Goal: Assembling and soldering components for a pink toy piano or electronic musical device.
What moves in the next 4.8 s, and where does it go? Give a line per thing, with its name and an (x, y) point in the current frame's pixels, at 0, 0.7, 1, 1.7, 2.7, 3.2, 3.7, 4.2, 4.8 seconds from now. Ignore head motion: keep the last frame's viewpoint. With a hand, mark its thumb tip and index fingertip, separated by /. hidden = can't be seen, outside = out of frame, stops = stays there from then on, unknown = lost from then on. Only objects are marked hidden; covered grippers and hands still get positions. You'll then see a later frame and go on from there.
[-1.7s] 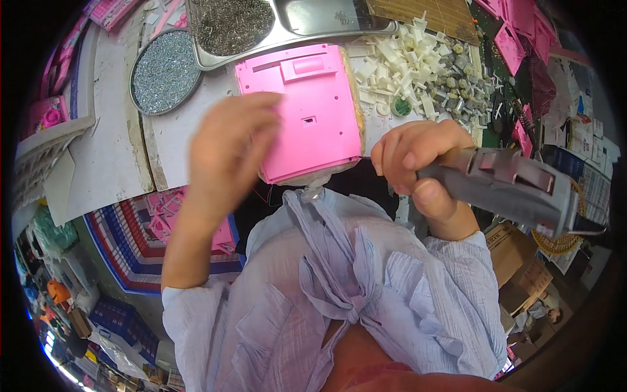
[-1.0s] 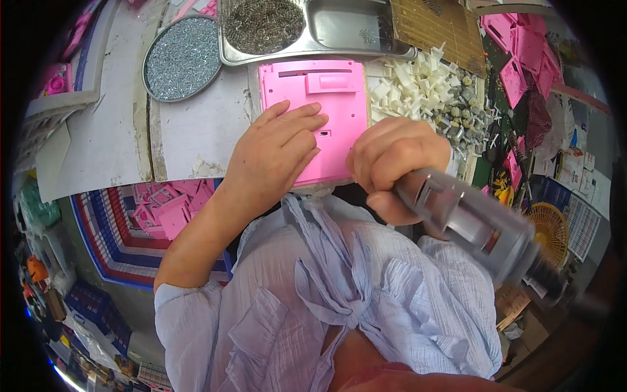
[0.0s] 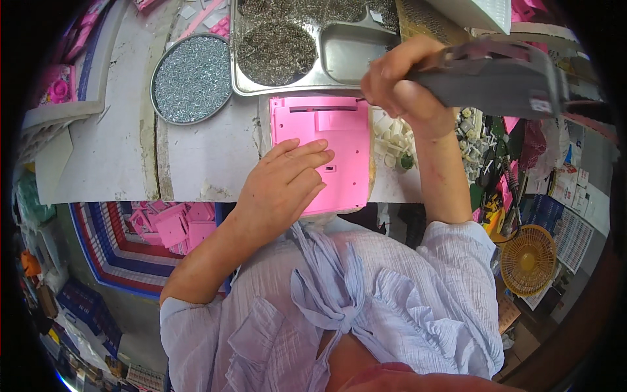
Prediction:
grey electric screwdriver: (485, 80) (443, 163) (391, 42) (367, 98) (384, 246) (326, 258) (301, 295) (340, 336) (316, 343)
left hand: (321, 185)/(315, 183) (289, 158)/(284, 142) (199, 89)/(196, 85) (215, 94)/(208, 96) (278, 168)/(271, 163) (195, 89)/(189, 84) (239, 131)/(233, 120) (285, 205)/(281, 197) (285, 209)/(301, 179)
right hand: (410, 88)/(402, 80) (402, 193)/(368, 144) (314, 57)/(298, 50) (261, 129)/(295, 113) (361, 244)/(318, 186) (286, 242)/(291, 193) (257, 237)/(270, 223) (323, 319)/(314, 267) (270, 278)/(284, 267)

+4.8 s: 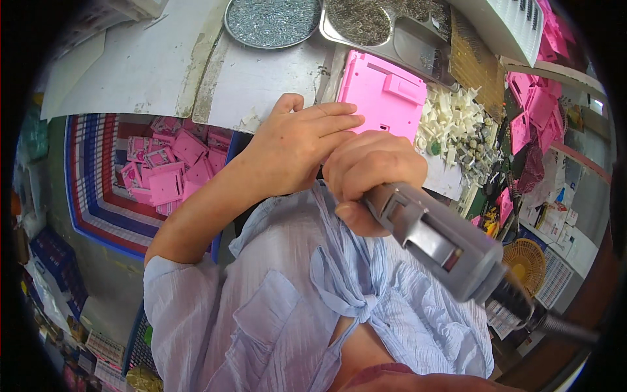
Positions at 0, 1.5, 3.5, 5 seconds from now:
grey electric screwdriver: (431, 240) (528, 194) (568, 77) (568, 77)
pink toy with closed back cover: (382, 106) (391, 124) hidden hidden
left hand: (326, 159)/(353, 130) (392, 97)/(401, 75) unknown
right hand: (333, 202)/(350, 192) (536, 202)/(535, 177) (514, 137)/(540, 120) (398, 125)/(401, 110)

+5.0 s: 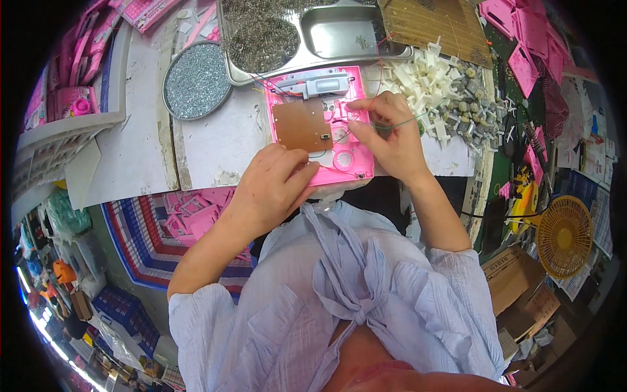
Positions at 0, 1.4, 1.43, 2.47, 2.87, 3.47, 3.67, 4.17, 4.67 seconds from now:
white plastic latch: hidden hidden hidden hidden hidden hidden hidden (399, 117) (421, 98)
left hand: (306, 189)/(313, 169) (293, 225)/(290, 219) (290, 226)/(288, 219) (292, 204)/(291, 195) (290, 197)/(289, 188) (289, 197)/(289, 186) (288, 198)/(289, 187) (306, 123)/(312, 112) (346, 37)/(346, 28)
right hand: (356, 125)/(353, 109) (302, 201)/(298, 187) (302, 200)/(299, 187) unknown

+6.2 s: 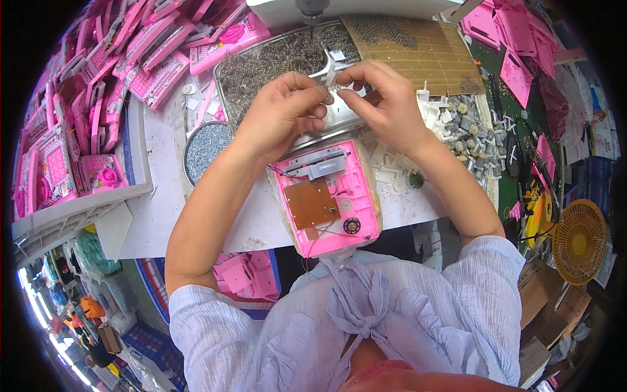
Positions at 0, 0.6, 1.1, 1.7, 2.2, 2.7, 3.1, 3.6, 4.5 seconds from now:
white plastic latch: (332, 80) (364, 194) (379, 254) (395, 209) (350, 205) (343, 203) (353, 204) stops
left hand: (322, 90)/(320, 92) (320, 198)/(333, 187) (344, 236)/(347, 230) (348, 196)/(344, 193) (322, 201)/(320, 198) (324, 202)/(322, 200) (320, 204)/(317, 203) (347, 199)/(346, 194) (423, 181)/(411, 182)
right hand: (344, 91)/(342, 77) (375, 199)/(366, 179) (384, 255)/(376, 237) (401, 222)/(401, 203) (370, 211)/(363, 200) (361, 213)/(350, 201) (462, 143)/(459, 131) (452, 133)/(450, 119) (429, 187)/(433, 160)

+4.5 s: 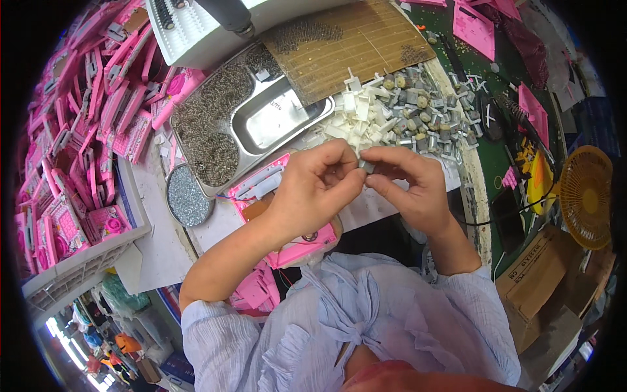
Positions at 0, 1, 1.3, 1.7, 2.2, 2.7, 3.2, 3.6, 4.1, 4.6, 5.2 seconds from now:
small grey plastic button part: (366, 166) (403, 159) (401, 166) (386, 170) (378, 169) (315, 229) (313, 234) (310, 241) (329, 220) (301, 189) (305, 187)
left hand: (360, 176)/(347, 180) (284, 51)/(273, 50) (282, 51)/(270, 53) (299, 55)/(292, 51) (314, 238)/(316, 229) (313, 243)/(300, 226) (307, 245)/(295, 241) (304, 244)/(294, 240) (305, 211)/(294, 199) (286, 234)/(279, 220) (272, 224)/(268, 222)
right hand: (371, 180)/(365, 152) (398, 179)/(399, 140) (402, 180)/(397, 149) (392, 178)/(379, 159) (386, 179)/(369, 157) (324, 243)/(304, 214) (323, 243)/(308, 227) (323, 248)/(312, 241) (339, 226)/(328, 221) (308, 193)/(299, 177) (311, 192)/(305, 179)

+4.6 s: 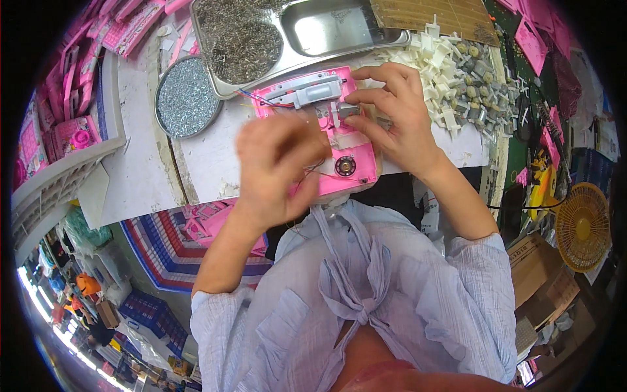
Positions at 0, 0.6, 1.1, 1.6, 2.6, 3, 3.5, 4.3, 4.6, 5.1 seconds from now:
black soldering iron: hidden hidden hidden hidden hidden hidden hidden (498, 176) (429, 171) (419, 171)
left hand: (314, 163)/(313, 141) (293, 148)/(291, 143) (295, 150)/(290, 143) (299, 160)/(291, 148) (313, 146)/(319, 117) (329, 119)/(333, 110) (330, 123)/(330, 116) (341, 123)/(338, 119) stops
right hand: (353, 119)/(353, 97) (355, 120)/(354, 103) (278, 103)/(277, 95) (289, 128)/(286, 119) (341, 117)/(341, 107) (351, 115)/(353, 105) (540, 145)/(541, 140) (494, 173)/(496, 157) (406, 172)/(417, 149) (396, 168)/(407, 148)

